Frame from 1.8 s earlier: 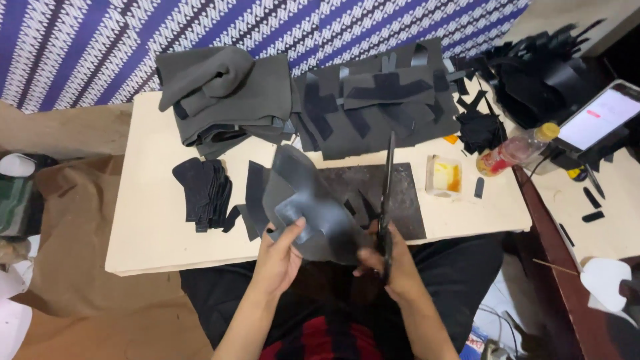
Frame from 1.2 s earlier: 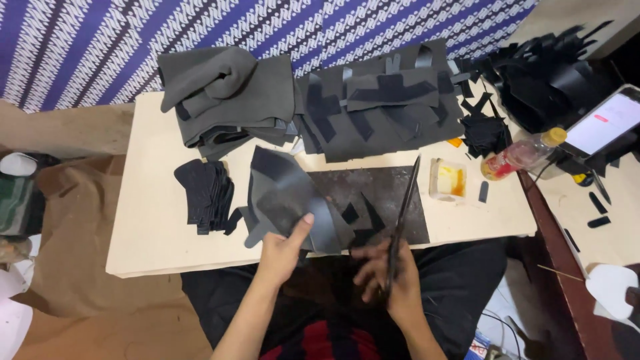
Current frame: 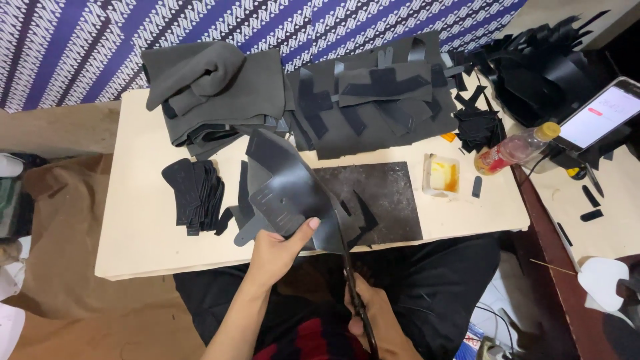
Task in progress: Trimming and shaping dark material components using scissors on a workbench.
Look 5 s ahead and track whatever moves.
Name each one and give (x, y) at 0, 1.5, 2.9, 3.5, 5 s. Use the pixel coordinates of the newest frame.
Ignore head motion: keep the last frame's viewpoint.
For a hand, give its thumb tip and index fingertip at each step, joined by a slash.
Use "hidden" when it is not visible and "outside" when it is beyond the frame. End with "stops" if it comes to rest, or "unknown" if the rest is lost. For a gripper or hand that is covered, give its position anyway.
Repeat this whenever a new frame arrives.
large black scissors: (350, 275) (359, 264) (381, 249) (421, 252) (360, 275)
dark grey shoe panel with tab: (291, 195) (320, 233) (343, 260) (316, 228) (262, 196)
left hand: (314, 221)/(283, 244) (317, 239)/(313, 219) (341, 262)/(341, 235) (255, 251)/(309, 229) (334, 283)/(329, 287)
right hand: (336, 294)/(342, 296) (376, 307)/(336, 248) (371, 276)/(357, 260) (359, 254)/(376, 253) (370, 288)/(372, 266)

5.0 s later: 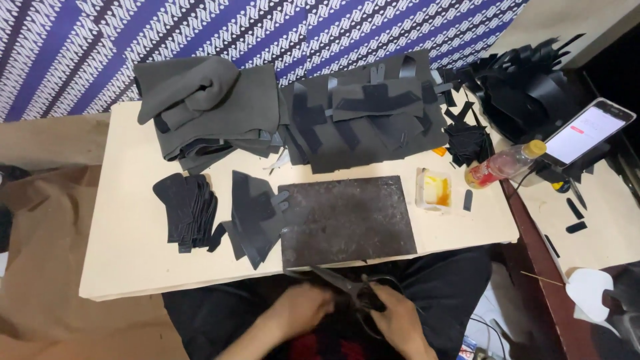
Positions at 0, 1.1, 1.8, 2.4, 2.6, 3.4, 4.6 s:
large black scissors: (355, 292) hidden (403, 226) (418, 248) (381, 319) (362, 329) (366, 323)
dark grey shoe panel with tab: (377, 101) (380, 107) (345, 225) (322, 309) (304, 294) (325, 292) (335, 311)
left hand: (329, 301)/(324, 305) (361, 106)/(352, 93) (346, 241)/(344, 228) (335, 285)/(326, 277) (318, 255)/(301, 262) (332, 265)/(336, 250) (343, 290)/(309, 278)

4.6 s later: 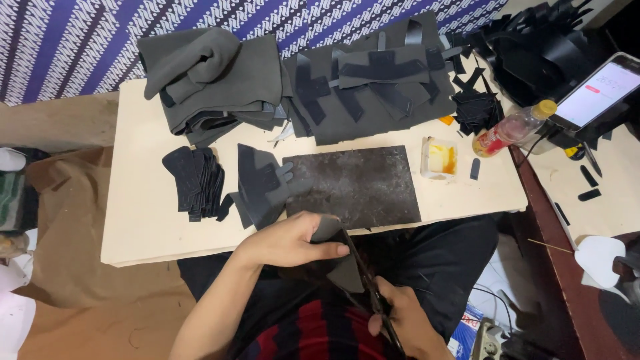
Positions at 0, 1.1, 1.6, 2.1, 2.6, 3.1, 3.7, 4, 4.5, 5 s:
large black scissors: (370, 285) (424, 224) (357, 271) (353, 264) (358, 260) (371, 252) (447, 208) (458, 173) (384, 211) (371, 261)
dark grey shoe panel with tab: (333, 260) (323, 210) (291, 190) (295, 194) (300, 193) (318, 206) (328, 208) (357, 257) (305, 199) (263, 180)
left hand: (346, 250)/(313, 239) (326, 222)/(313, 199) (318, 209)/(306, 182) (324, 214)/(316, 191) (331, 218)/(321, 194) (342, 231)/(331, 200) (247, 217)/(270, 223) (305, 268)/(330, 246) (313, 204)/(317, 187) (294, 196)/(284, 174)
right hand: (365, 316)/(362, 293) (372, 243)/(382, 229) (356, 295)/(339, 278) (359, 299)/(337, 276) (354, 293)/(348, 281) (363, 283)/(360, 278) (385, 229)/(401, 222) (395, 208)/(414, 199) (348, 247)/(371, 226) (355, 283)/(348, 272)

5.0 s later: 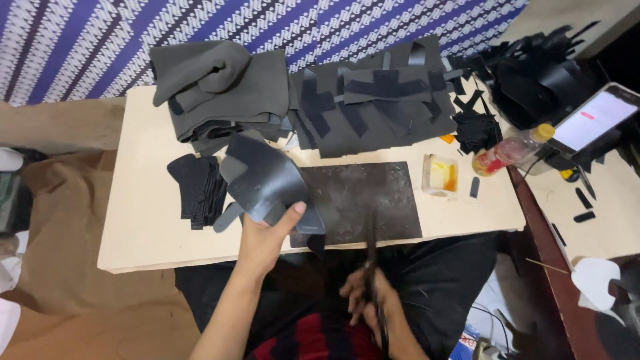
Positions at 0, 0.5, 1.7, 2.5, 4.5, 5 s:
large black scissors: (372, 272) (354, 275) (357, 274) (363, 277) (382, 262) (437, 240)
dark grey shoe panel with tab: (270, 187) (294, 188) (295, 184) (316, 200) (350, 258) (331, 242)
left hand: (301, 204)/(291, 182) (327, 213)/(317, 202) (323, 216)/(314, 193) (325, 222)/(322, 212) (345, 261)/(349, 239) (262, 221)/(307, 219)
right hand: (356, 293)/(349, 283) (361, 310)/(333, 277) (350, 278)/(348, 299) (351, 297)/(338, 283) (376, 292)/(365, 264) (378, 248)/(394, 245)

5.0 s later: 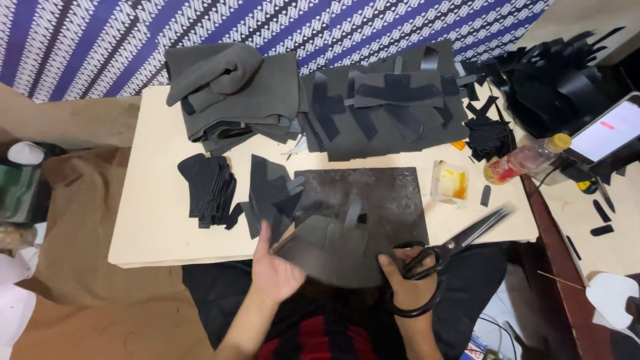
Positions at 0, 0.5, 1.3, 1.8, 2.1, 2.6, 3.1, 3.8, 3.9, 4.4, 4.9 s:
large black scissors: (443, 252) (414, 258) (405, 229) (388, 214) (386, 213) (404, 243) (372, 304) (371, 291) (369, 289) (373, 297) (374, 298)
dark grey shoe panel with tab: (335, 250) (282, 205) (277, 189) stops
dark grey shoe panel with tab: (397, 89) (397, 89) (397, 89) (403, 88) (403, 84) (363, 153) (326, 254) (346, 270) (347, 268) (359, 284) (361, 288)
left hand: (267, 226)/(313, 225) (271, 200)/(245, 178) (372, 217)/(372, 218) (374, 92)/(351, 89) (367, 81)/(362, 78) (362, 127)/(358, 127) (340, 216)/(343, 215) (352, 237)/(352, 225) (353, 240)/(353, 224) (364, 257)/(358, 260) (365, 260)/(356, 265)
right hand: (383, 257)/(399, 256) (363, 267)/(371, 269) (392, 234)/(405, 230) (381, 226)/(398, 226) (380, 225)/(395, 225) (388, 249)/(394, 244) (377, 333)/(350, 292) (368, 332)/(354, 304) (360, 318)/(356, 315) (365, 315)/(350, 298) (363, 312)/(359, 284)

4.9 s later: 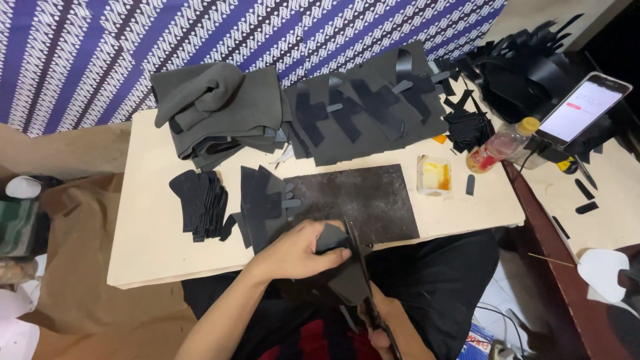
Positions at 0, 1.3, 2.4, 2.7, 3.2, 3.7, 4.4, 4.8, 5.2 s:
large black scissors: (369, 292) (420, 246) (345, 274) (348, 270) (361, 271) (381, 258) (442, 216) (438, 182) (395, 217)
dark grey shoe panel with tab: (335, 268) (313, 237) (284, 217) (288, 216) (303, 218) (308, 219) (315, 217) (345, 263) (305, 213)
left hand: (350, 251)/(342, 256) (350, 277)/(351, 252) (324, 234)/(312, 217) (326, 233)/(313, 214) (345, 243)/(335, 231) (337, 238)/(330, 224) (278, 226)/(269, 239) (319, 298)/(328, 271) (325, 241)/(318, 216)
right hand: (359, 306)/(353, 279) (354, 244)/(377, 234) (357, 314)/(326, 270) (364, 311)/(329, 280) (372, 311)/(338, 264) (377, 292)/(364, 290) (380, 240)/(399, 235) (395, 197)/(406, 198) (343, 246)/(364, 251)

